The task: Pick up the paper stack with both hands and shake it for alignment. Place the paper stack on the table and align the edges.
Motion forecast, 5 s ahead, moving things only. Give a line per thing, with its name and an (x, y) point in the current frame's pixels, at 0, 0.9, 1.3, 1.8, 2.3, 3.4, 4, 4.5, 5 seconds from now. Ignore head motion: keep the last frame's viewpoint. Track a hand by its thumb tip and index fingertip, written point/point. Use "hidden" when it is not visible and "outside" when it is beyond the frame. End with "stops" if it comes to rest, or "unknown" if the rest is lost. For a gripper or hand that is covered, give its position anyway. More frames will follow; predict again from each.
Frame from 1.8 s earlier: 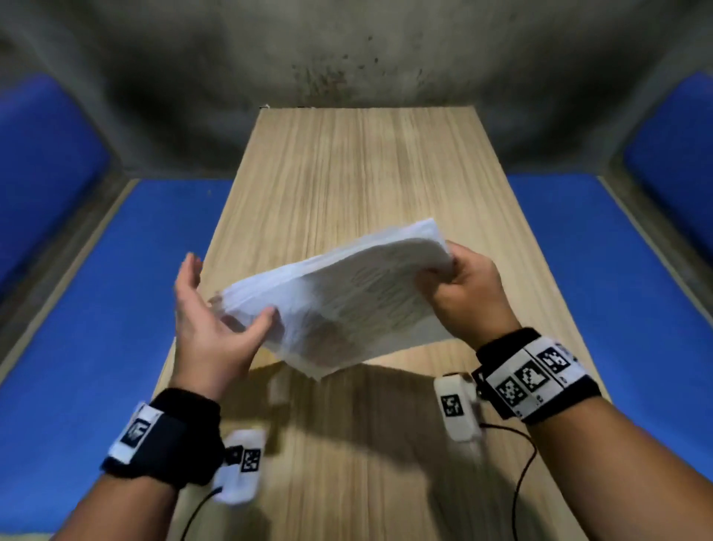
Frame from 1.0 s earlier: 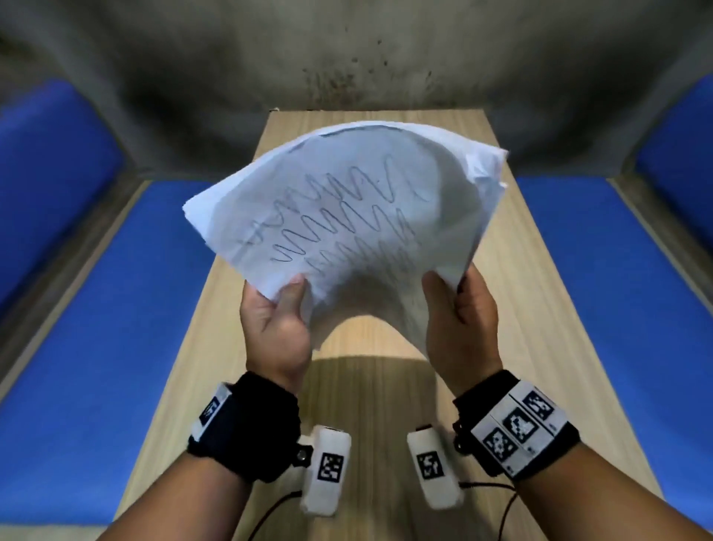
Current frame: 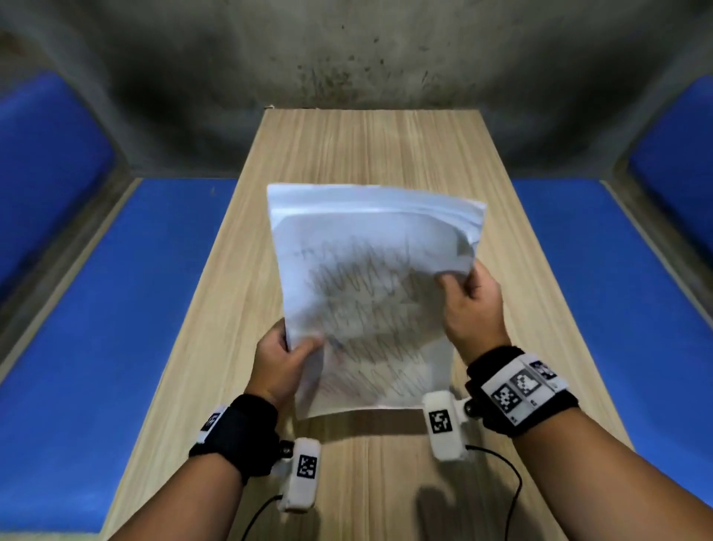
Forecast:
stack of scribbled white paper: (373, 299) (383, 292) (370, 251) (366, 307) (360, 298) (364, 391) stops
left hand: (328, 339)/(316, 328) (329, 314)/(337, 302) (316, 306)/(319, 301) (299, 305)/(300, 291) (286, 298)/(274, 288) (293, 397)/(297, 388) (358, 499)/(355, 422) (359, 464)/(358, 438) (353, 445)/(351, 421)
right hand: (440, 272)/(436, 263) (436, 287)/(427, 271) (436, 302)/(442, 279) (440, 301)/(432, 278) (435, 292)/(425, 282) (434, 390)/(432, 387) (398, 305)/(393, 300) (373, 304)/(371, 308) (372, 310)/(367, 309)

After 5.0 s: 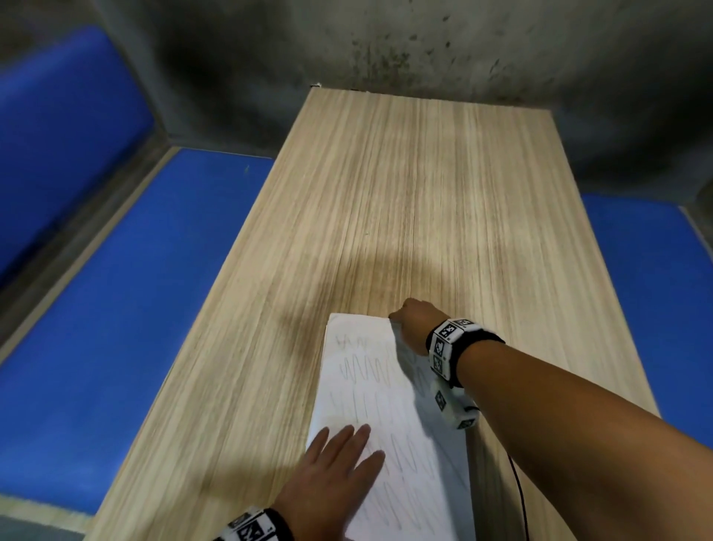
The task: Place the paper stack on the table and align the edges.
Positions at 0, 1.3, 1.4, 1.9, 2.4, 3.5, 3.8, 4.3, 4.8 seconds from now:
stack of scribbled white paper: (387, 424) (389, 474) (393, 470) (395, 372) (421, 306) (412, 339) (403, 364) (398, 337) (400, 383)
left hand: (367, 499)/(368, 463) (353, 485)/(319, 421) (344, 476)/(305, 411) (315, 399)/(314, 380) (313, 341)/(311, 348) (298, 360)/(303, 357) (303, 369)/(304, 359) (317, 388)/(309, 371) (344, 342)/(360, 334)
right hand: (405, 333)/(399, 330) (437, 419)/(447, 405) (439, 413)/(448, 408) (508, 404)/(494, 400) (553, 352)/(547, 363) (543, 373)/(547, 348) (521, 383)/(520, 354) (535, 340)/(527, 340) (508, 332)/(516, 320)

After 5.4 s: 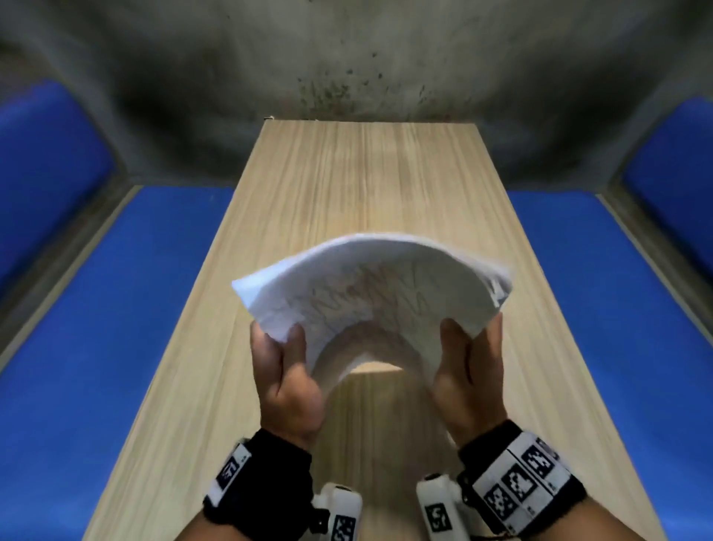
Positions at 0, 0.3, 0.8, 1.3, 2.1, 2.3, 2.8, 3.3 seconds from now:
stack of scribbled white paper: (373, 299) (368, 296) (370, 267) (326, 314) (383, 262) (390, 293) (367, 356) (366, 373)
left hand: (297, 329)/(283, 311) (313, 356)/(314, 345) (344, 367)/(336, 346) (304, 339)/(331, 345) (312, 341)/(309, 326) (312, 346)/(309, 334) (320, 395)/(316, 390) (311, 404)/(302, 399)
right hand: (448, 318)/(458, 296) (436, 347)/(431, 335) (457, 296)/(450, 295) (444, 306)/(448, 309) (445, 326)/(444, 305) (449, 333)/(462, 304) (428, 370)/(425, 367) (425, 397)/(434, 399)

